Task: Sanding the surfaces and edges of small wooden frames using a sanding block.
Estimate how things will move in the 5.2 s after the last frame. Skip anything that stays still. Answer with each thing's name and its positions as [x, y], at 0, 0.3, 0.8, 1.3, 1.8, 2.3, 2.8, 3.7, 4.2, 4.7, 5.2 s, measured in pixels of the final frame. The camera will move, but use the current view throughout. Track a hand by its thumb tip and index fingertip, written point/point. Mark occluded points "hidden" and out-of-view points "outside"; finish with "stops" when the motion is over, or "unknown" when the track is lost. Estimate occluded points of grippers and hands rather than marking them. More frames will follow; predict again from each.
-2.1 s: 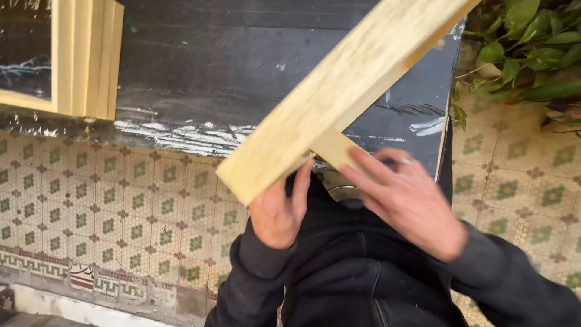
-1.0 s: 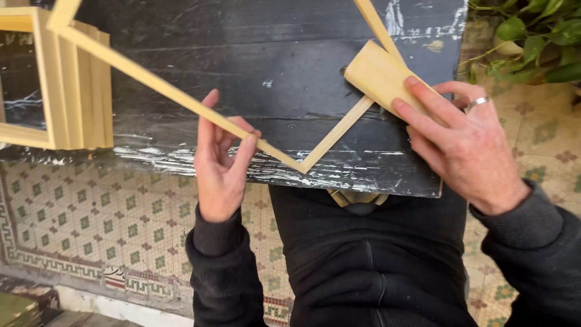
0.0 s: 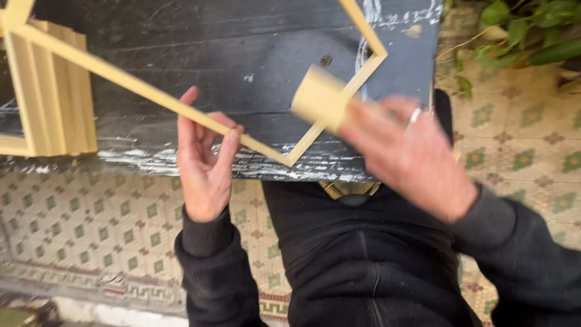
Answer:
large rectangular wooden frame: [213, 45] [228, 67] [274, 106] [270, 114] [279, 117] [277, 117] [281, 115] [279, 118] [247, 88] [261, 102] [256, 103]
wooden sanding block: [345, 114] [321, 123] [357, 118] [316, 170] [317, 152] [318, 160] [318, 166] [318, 147] [334, 155] [313, 166] [316, 172]
left hand: [240, 129]/[197, 86] [236, 131]/[188, 90] [236, 134]/[180, 103] [240, 137]/[191, 107] [243, 138]/[208, 114] [242, 138]/[206, 112] [243, 136]/[210, 112] [243, 136]/[212, 114] [239, 140]/[177, 107] [241, 138]/[185, 106] [246, 146]/[184, 116]
right hand: [385, 145]/[365, 119] [365, 154]/[340, 132] [358, 167]/[337, 142] [330, 190]/[312, 167] [325, 184]/[311, 160] [327, 185]/[311, 165] [324, 185]/[310, 164] [327, 179]/[310, 156] [340, 178]/[322, 153] [317, 189]/[301, 168] [327, 202]/[307, 173]

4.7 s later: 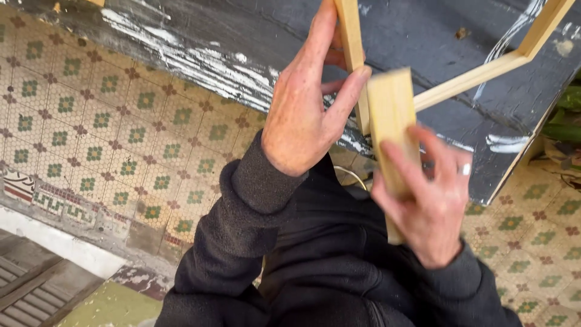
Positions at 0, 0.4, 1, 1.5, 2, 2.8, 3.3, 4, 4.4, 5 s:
large rectangular wooden frame: [440, 36] [454, 33] outside outside outside [518, 84] [495, 83] [501, 86] [523, 85] [534, 88]
wooden sanding block: [398, 145] [405, 154] [488, 202] [538, 232] [543, 198] [414, 117] [462, 138] [460, 120] [429, 119] [480, 95]
left hand: [365, 73]/outside [373, 86]/outside [392, 79]/outside [377, 142]/[362, 94] [477, 140]/outside [369, 131]/[377, 91] [368, 133]/[363, 93] [367, 134]/[367, 96] [369, 130]/[377, 101] [367, 130]/[380, 102]
right hand: [382, 173]/[389, 142] [392, 191]/[401, 150] [511, 232]/[527, 205] [531, 254]/[550, 224] [515, 242]/[555, 213] [401, 159]/[402, 118] [429, 173]/[432, 131] [427, 162]/[435, 119] [424, 174]/[434, 129] [466, 155]/[468, 117]

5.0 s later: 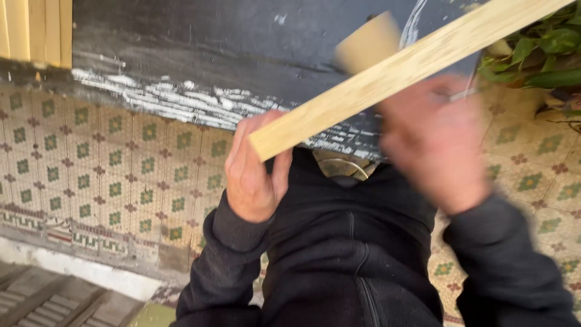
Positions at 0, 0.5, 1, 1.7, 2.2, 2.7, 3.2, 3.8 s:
large rectangular wooden frame: [404, 71] [411, 75] [399, 73] [385, 69] [382, 64] [399, 62] [367, 51] [355, 12]
wooden sanding block: [390, 77] [406, 125] [420, 66] [435, 79] [470, 46] [455, 85] [411, 73] [429, 61]
left hand: [287, 138]/[281, 116] [287, 143]/[279, 123] [284, 139]/[283, 120] [273, 138]/[274, 119] [279, 136]/[273, 115] [268, 142]/[267, 121] [264, 137]/[256, 110] [256, 108]/[250, 83]
right hand: [398, 132]/[384, 100] [408, 163]/[396, 122] [428, 113]/[436, 84] [431, 132]/[429, 87] [465, 88]/[469, 44] [452, 122]/[449, 90] [423, 125]/[413, 88] [440, 111]/[431, 74]

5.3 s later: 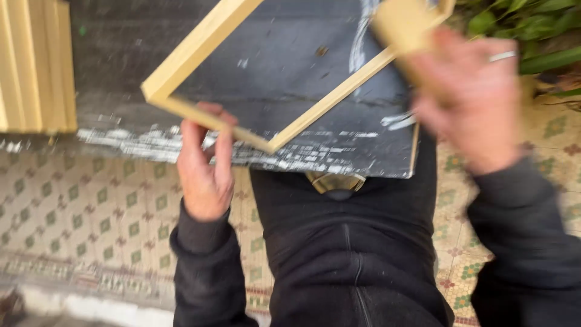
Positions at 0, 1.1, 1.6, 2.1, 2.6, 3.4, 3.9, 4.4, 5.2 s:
large rectangular wooden frame: [295, 45] [286, 64] [292, 63] [293, 80] [297, 80] [285, 92] [284, 96] stops
wooden sanding block: [419, 50] [324, 116] [367, 127] [340, 110] [319, 157] [350, 129] [312, 157] [323, 136] [311, 162]
left hand: [227, 129]/[219, 110] [226, 125]/[216, 106] [229, 121]/[215, 101] [236, 121]/[217, 96] [242, 115]/[215, 94] [242, 115]/[212, 96] [241, 118]/[214, 98] [248, 116]/[220, 92] [241, 122]/[214, 102]
right hand: [427, 98]/[422, 55] [343, 160]/[321, 128] [381, 161]/[366, 128] [366, 142]/[349, 109] [344, 185]/[319, 159] [347, 162]/[334, 134] [321, 181]/[307, 155] [321, 167]/[307, 141] [328, 184]/[311, 156]

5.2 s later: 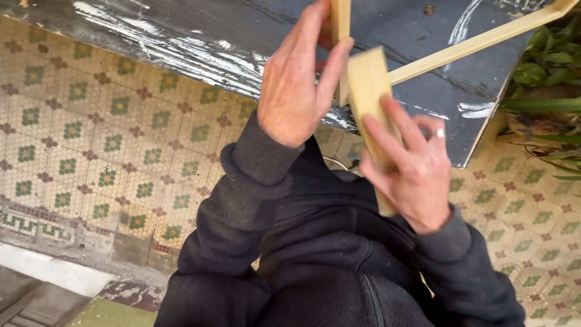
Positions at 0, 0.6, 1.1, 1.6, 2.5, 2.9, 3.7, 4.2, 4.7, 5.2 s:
large rectangular wooden frame: [431, 27] outside outside outside [428, 12] outside [485, 34] outside hidden outside
wooden sanding block: [377, 123] [445, 135] [494, 143] [392, 104] [384, 119] [391, 118] [543, 198] [556, 185] [470, 72] [435, 41]
left hand: [348, 40]/outside [372, 35]/outside [386, 60]/[386, 20] [372, 48]/[353, 8] [365, 60]/[348, 19] [365, 58]/[354, 17] [378, 102]/[380, 68] outside unknown

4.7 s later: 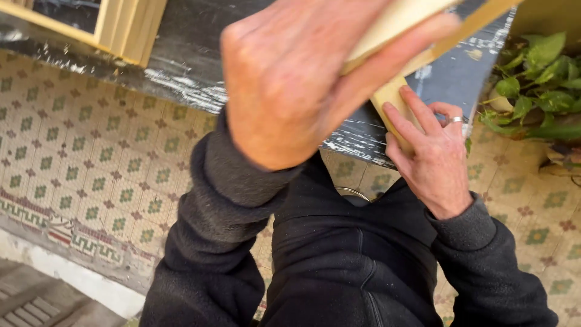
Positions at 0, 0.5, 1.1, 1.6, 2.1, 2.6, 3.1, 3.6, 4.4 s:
large rectangular wooden frame: [418, 32] [414, 63] [411, 59] [400, 53] [398, 58] [400, 57] [391, 57] [373, 52] [375, 57]
wooden sanding block: [399, 114] [375, 93] [364, 128] [385, 97] [382, 128] [351, 105] [390, 124] [351, 120] [403, 114]
left hand: [384, 64]/outside [351, 111]/[319, 53] [335, 114]/[321, 80] [338, 113]/[323, 79] [337, 111]/[320, 76] [339, 113]/[321, 79] [335, 116]/[316, 81] [333, 113]/[316, 80] [335, 117]/[321, 93]
right hand: [393, 142]/[386, 108] [380, 136]/[375, 113] [383, 144]/[370, 116] [384, 132]/[377, 111] [393, 153]/[382, 121] [372, 155]/[358, 120] [380, 150]/[366, 116] [374, 151]/[359, 117] [412, 147]/[402, 111]

